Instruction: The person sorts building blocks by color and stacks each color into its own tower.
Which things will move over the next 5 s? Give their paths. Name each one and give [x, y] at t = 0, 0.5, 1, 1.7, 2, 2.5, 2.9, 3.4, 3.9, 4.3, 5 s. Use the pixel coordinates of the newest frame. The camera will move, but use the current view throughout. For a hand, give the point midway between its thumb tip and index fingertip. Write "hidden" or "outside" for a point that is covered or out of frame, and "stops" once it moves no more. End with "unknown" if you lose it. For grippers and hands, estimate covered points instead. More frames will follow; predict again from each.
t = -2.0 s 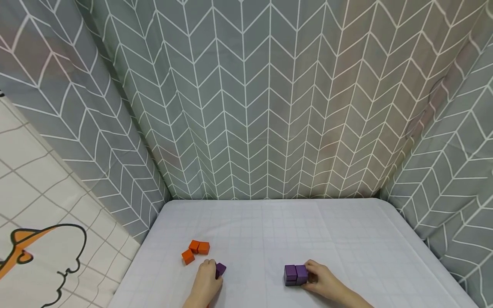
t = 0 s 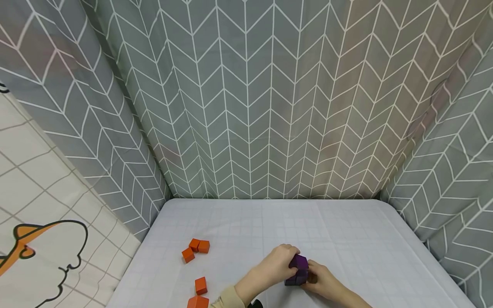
left hand: [297, 265] [297, 272] [297, 272] [297, 272] [298, 271] [297, 253] [267, 222] [195, 239] [182, 262] [183, 265] [191, 267]
right hand: [298, 283] [298, 285] [299, 284] [300, 285] [301, 286] [317, 252] [279, 216] [214, 236] [193, 255] [189, 263] [192, 264]

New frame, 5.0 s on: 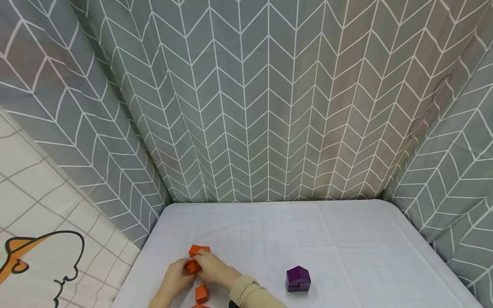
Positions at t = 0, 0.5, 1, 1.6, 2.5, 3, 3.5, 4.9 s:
orange cube: [193, 267] [201, 254] [216, 259] [244, 283] [252, 281] stops
left hand: [191, 274] [198, 261] [213, 265] [242, 287] [250, 286] [251, 285] [251, 285] [194, 245]
right hand: [191, 271] [198, 259] [212, 264] [241, 289] [250, 287] stops

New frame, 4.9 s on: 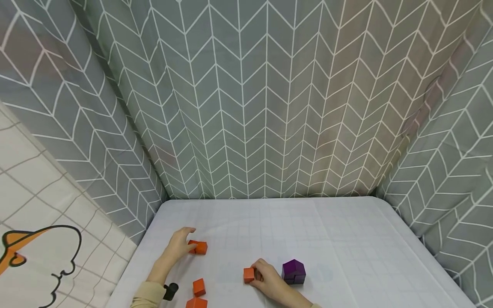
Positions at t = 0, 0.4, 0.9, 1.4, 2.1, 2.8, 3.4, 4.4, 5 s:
orange cube: [193, 244] [193, 244] [191, 248] [190, 248] [204, 245] [230, 266] [239, 275] stops
left hand: [192, 241] [191, 245] [189, 253] [189, 254] [204, 250] [231, 271] [241, 281] [242, 282] [240, 274]

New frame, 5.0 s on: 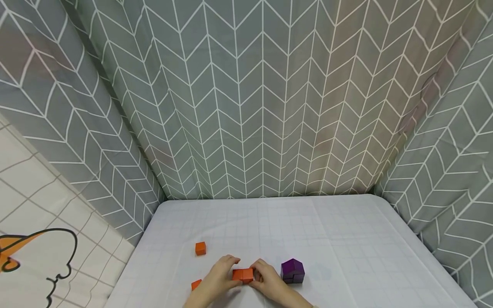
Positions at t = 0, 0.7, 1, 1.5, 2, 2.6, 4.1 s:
orange cube: [200, 248] [200, 248] [200, 248] [200, 247] [199, 248] [199, 248] [246, 265]
left hand: [239, 275] [209, 240] [200, 242] [199, 250] [199, 252] [199, 252] [248, 272]

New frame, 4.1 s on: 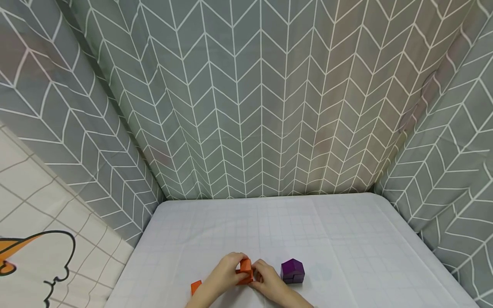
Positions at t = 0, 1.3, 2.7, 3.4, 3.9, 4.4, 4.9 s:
left hand: [247, 273] [250, 279] [219, 267] [197, 294] stops

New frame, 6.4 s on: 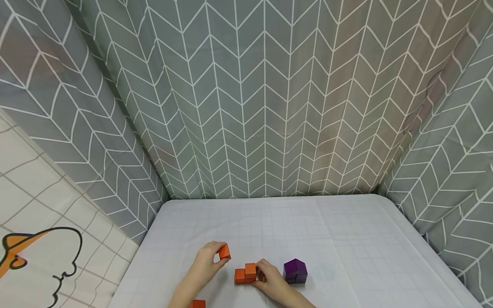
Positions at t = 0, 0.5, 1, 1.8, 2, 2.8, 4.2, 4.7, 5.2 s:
orange cube: [224, 252] [235, 266] [238, 268] stops
left hand: [225, 256] [238, 271] [240, 274] [242, 276] [242, 276] [241, 271] unknown

